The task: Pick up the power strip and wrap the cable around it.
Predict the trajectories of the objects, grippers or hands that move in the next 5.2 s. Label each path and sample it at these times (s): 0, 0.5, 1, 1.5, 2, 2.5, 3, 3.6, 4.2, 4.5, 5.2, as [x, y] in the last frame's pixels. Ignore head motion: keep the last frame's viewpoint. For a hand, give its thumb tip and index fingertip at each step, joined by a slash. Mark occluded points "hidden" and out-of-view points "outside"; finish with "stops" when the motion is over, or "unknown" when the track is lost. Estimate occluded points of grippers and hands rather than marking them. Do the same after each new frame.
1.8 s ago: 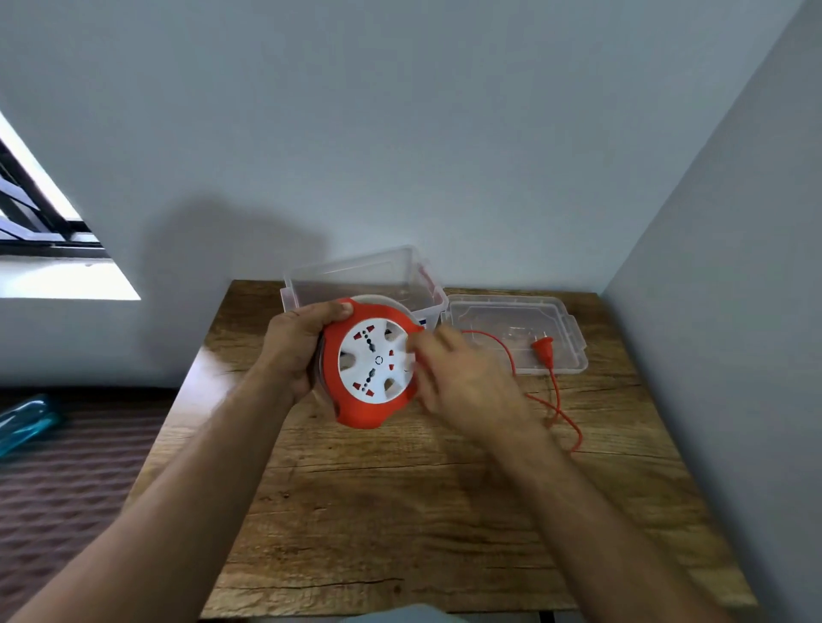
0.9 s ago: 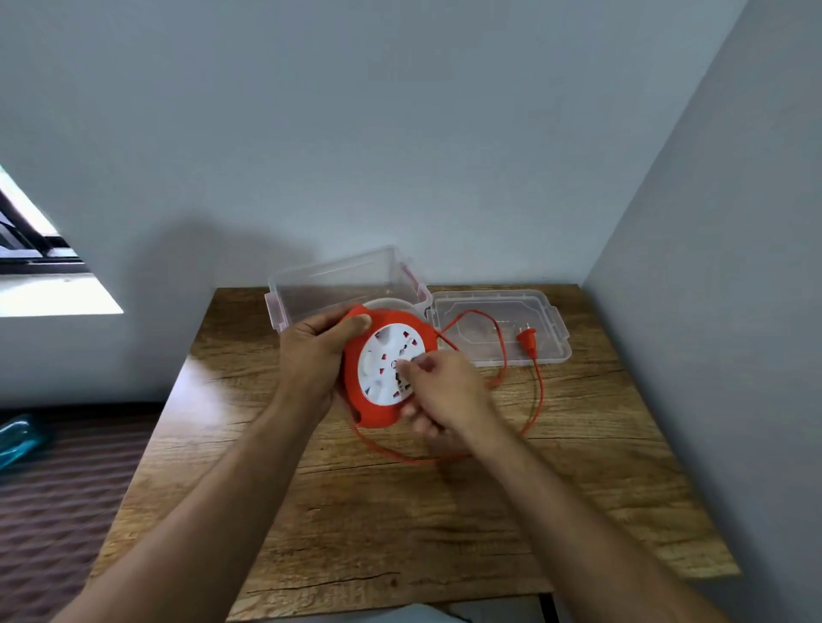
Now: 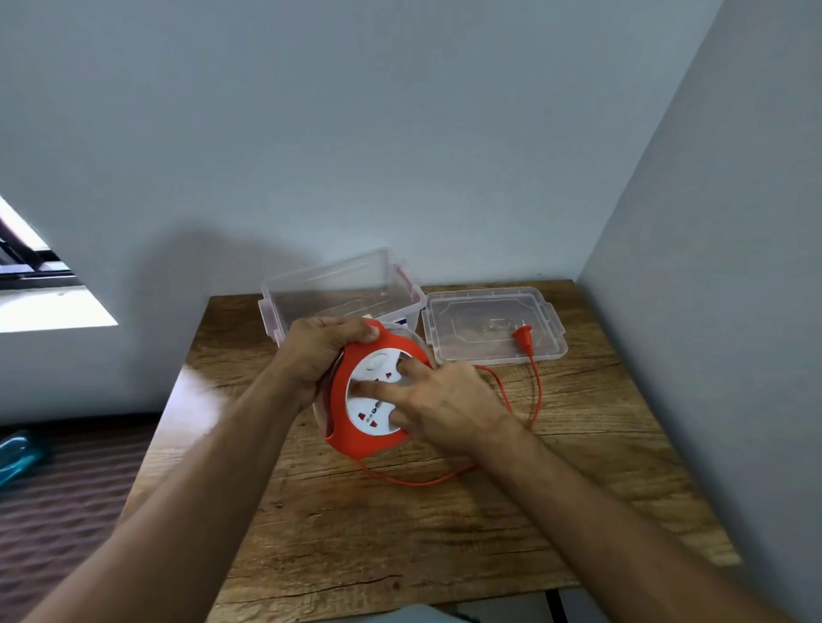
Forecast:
red and white round power strip reel: [376, 390] [391, 356] [380, 359] [378, 355] [360, 333] [369, 335] [393, 342] [388, 369] [400, 372] [383, 371] [393, 378]
left hand: [375, 335]/[375, 334] [363, 315]/[363, 303] [349, 316]/[352, 310] [346, 311]/[350, 301] [318, 289]/[327, 277] [339, 288]/[337, 290] [368, 302]/[362, 287] [377, 315]/[375, 314] [391, 337]/[385, 315] [360, 322]/[362, 318] [370, 334]/[373, 323]
right hand: [382, 416]/[351, 372] [400, 363]/[407, 358] [453, 329]/[433, 314] [476, 294]/[503, 260] [534, 329]/[529, 312] [390, 338]/[373, 306] [373, 320]/[404, 321] [408, 390]/[373, 367] [404, 346]/[389, 374] [411, 399]/[388, 360] [365, 396]/[399, 344]

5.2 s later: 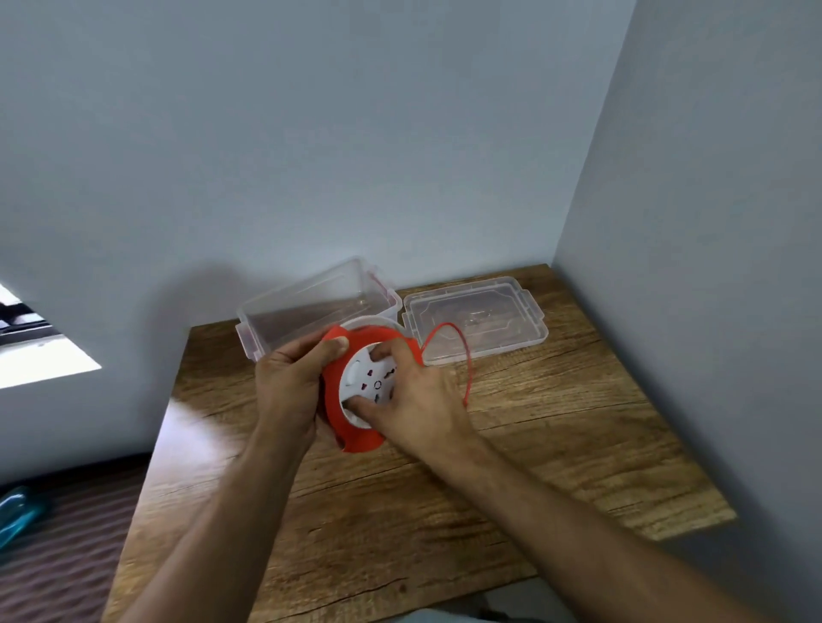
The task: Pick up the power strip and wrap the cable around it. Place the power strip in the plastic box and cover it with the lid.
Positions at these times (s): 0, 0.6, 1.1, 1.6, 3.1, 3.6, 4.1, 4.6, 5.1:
red and white round power strip reel: [371, 384] [364, 380] [368, 359] [366, 346] [341, 310] [336, 355] [350, 371] stops
clear plastic box: [317, 312] [317, 312] [317, 312] [317, 312] [337, 380] [339, 369] stops
left hand: [344, 343]/[344, 333] [339, 330]/[335, 328] [347, 312]/[344, 310] [341, 311]/[336, 298] [310, 344]/[306, 313] [289, 347]/[297, 321] [334, 385]/[308, 332] [334, 393]/[304, 332] [329, 387]/[297, 332]
right hand: [344, 405]/[374, 350] [390, 424]/[346, 389] [353, 379]/[356, 324] [357, 320]/[365, 348] [361, 299]/[383, 275] [376, 324]/[385, 294] [369, 365]/[376, 338] [443, 309]/[433, 297] [427, 346]/[429, 348]

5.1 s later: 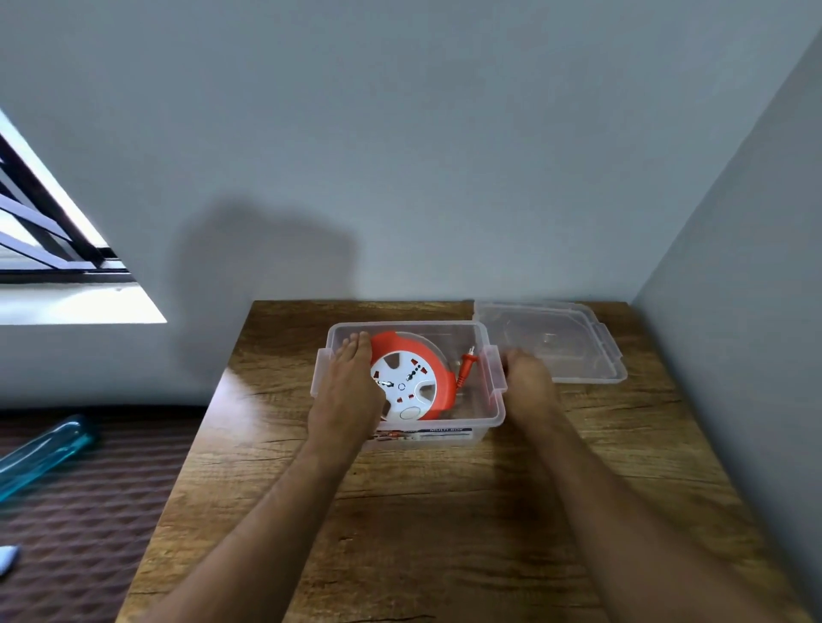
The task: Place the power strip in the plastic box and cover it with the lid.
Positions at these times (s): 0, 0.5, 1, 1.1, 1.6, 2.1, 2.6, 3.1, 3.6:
clear plastic lid: [550, 342] [473, 257] [408, 350] [408, 360] stops
left hand: [382, 393]/[360, 331] [377, 375]/[368, 329] [318, 330]/[326, 367] [323, 341]/[324, 360] [320, 346]/[320, 348] [324, 356]/[329, 361] [326, 342]/[318, 352] [323, 338]/[321, 346] [329, 338]/[312, 334]
right hand: [488, 371]/[490, 374] [480, 287]/[510, 301] [495, 332]/[494, 353] [480, 343]/[494, 370] [471, 365]/[497, 374] [476, 375]/[470, 372] [481, 370]/[479, 370] [473, 354]/[483, 358] [461, 347]/[482, 322]

